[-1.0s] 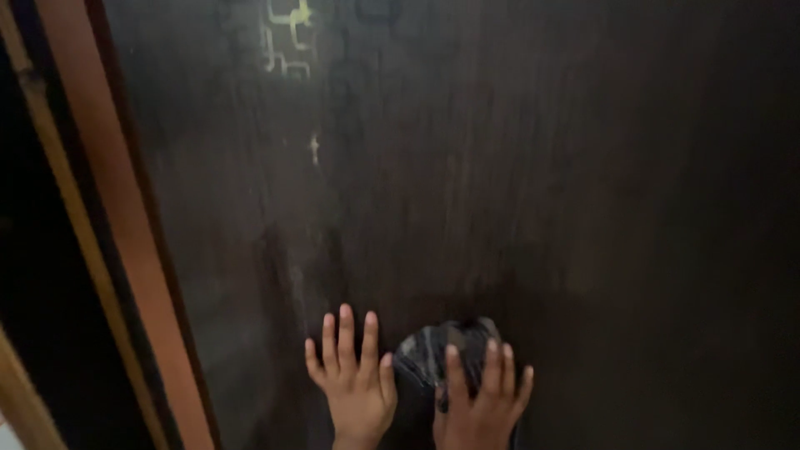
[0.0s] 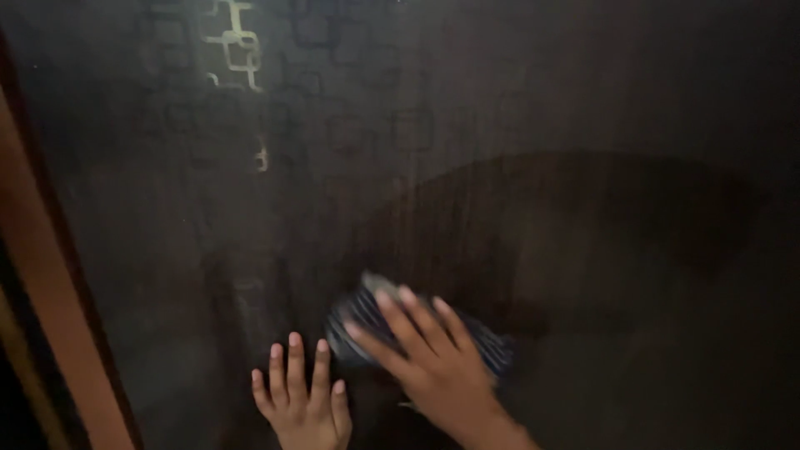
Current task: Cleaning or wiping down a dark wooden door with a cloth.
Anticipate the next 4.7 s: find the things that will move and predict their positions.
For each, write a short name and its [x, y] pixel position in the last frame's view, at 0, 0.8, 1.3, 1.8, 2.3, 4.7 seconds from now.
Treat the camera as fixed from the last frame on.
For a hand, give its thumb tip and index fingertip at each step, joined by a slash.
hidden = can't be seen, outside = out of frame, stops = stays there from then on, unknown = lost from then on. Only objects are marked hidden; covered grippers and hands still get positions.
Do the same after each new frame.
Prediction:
dark striped cloth: [412, 333] [393, 428] outside outside outside outside
left hand: [337, 382]/[322, 342] [388, 426]/[358, 384] outside/[405, 437] [403, 422]/[395, 412] [402, 431]/[411, 439] [395, 428]/[382, 431]
right hand: [394, 352]/[357, 325] [416, 445]/[420, 400] outside/[422, 428] outside outside/[493, 433] unknown

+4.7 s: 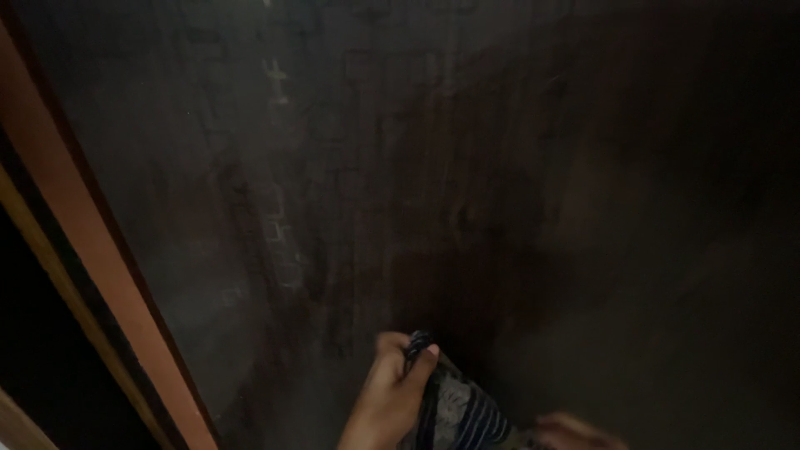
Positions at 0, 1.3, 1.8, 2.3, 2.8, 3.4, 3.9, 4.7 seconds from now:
dark striped cloth: [460, 406] [685, 289] [556, 294] [468, 182] [487, 8] [787, 16] [325, 171] [145, 103]
left hand: [434, 349]/[421, 352] [488, 274]/[486, 245] [395, 266]/[365, 222] [383, 275]/[342, 236] [375, 277]/[320, 243] [373, 284]/[325, 244] [372, 287]/[330, 261] [314, 318]/[247, 320]

